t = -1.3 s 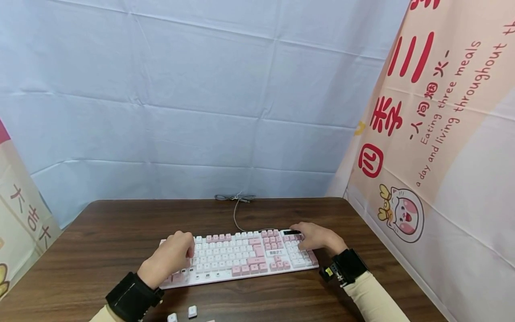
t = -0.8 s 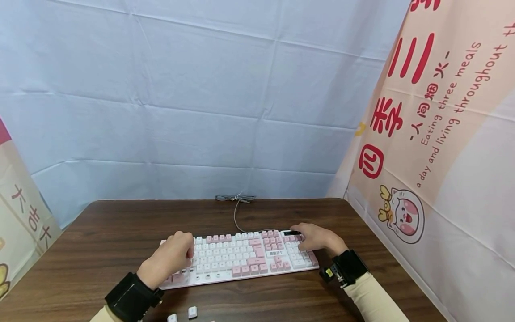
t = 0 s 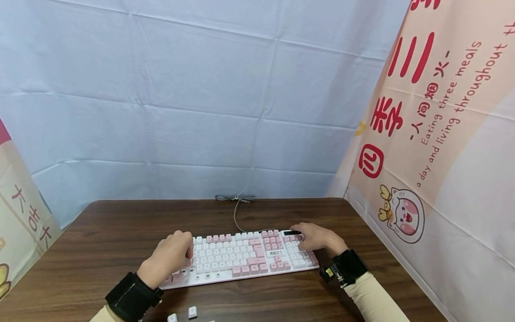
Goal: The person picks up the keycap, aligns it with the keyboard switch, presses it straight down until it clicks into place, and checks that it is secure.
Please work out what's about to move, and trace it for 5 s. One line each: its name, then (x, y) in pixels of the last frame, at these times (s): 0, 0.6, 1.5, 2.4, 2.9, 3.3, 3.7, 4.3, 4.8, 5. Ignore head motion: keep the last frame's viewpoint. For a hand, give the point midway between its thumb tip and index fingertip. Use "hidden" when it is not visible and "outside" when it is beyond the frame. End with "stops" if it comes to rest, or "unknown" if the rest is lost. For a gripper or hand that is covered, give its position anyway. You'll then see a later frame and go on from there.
left hand: (196, 260) (197, 261) (195, 260) (195, 258) (202, 272) (202, 282) (197, 292) (190, 304) (187, 312) (182, 312)

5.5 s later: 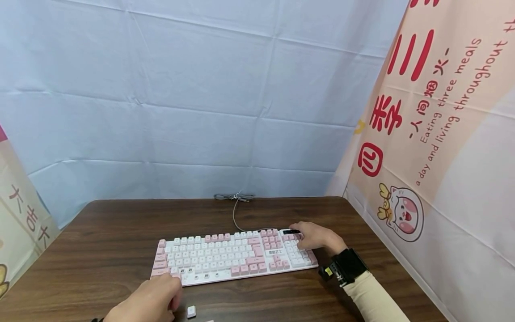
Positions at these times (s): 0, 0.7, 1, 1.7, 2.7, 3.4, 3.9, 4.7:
small white keycap: hidden (171, 305) (172, 301) (174, 290) (174, 279) hidden hidden hidden
left hand: (175, 310) (176, 308) (179, 305) (183, 296) (186, 283) (189, 272) (191, 268) (193, 267)

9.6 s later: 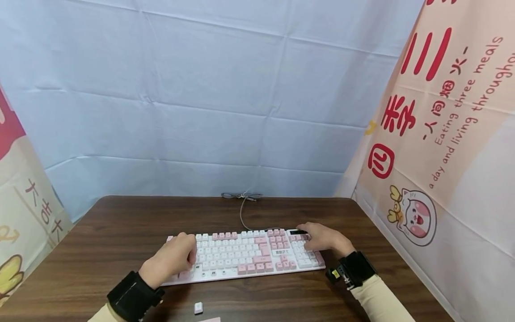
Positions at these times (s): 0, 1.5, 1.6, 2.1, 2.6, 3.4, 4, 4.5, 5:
left hand: (195, 263) (200, 265) (201, 268) (208, 277) (210, 286) (211, 301) (207, 304) stops

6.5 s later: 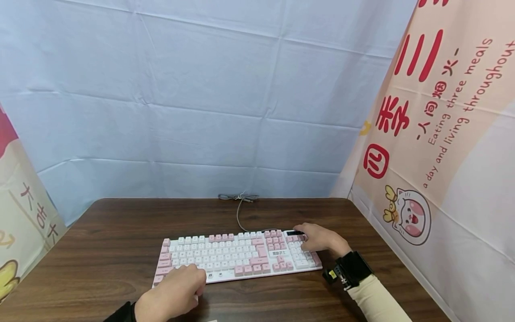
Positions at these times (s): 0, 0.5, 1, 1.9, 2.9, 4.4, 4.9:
small white keycap: hidden (196, 293) (195, 288) (194, 278) hidden hidden hidden
left hand: (203, 296) (203, 294) (201, 289) (202, 281) (201, 270) stops

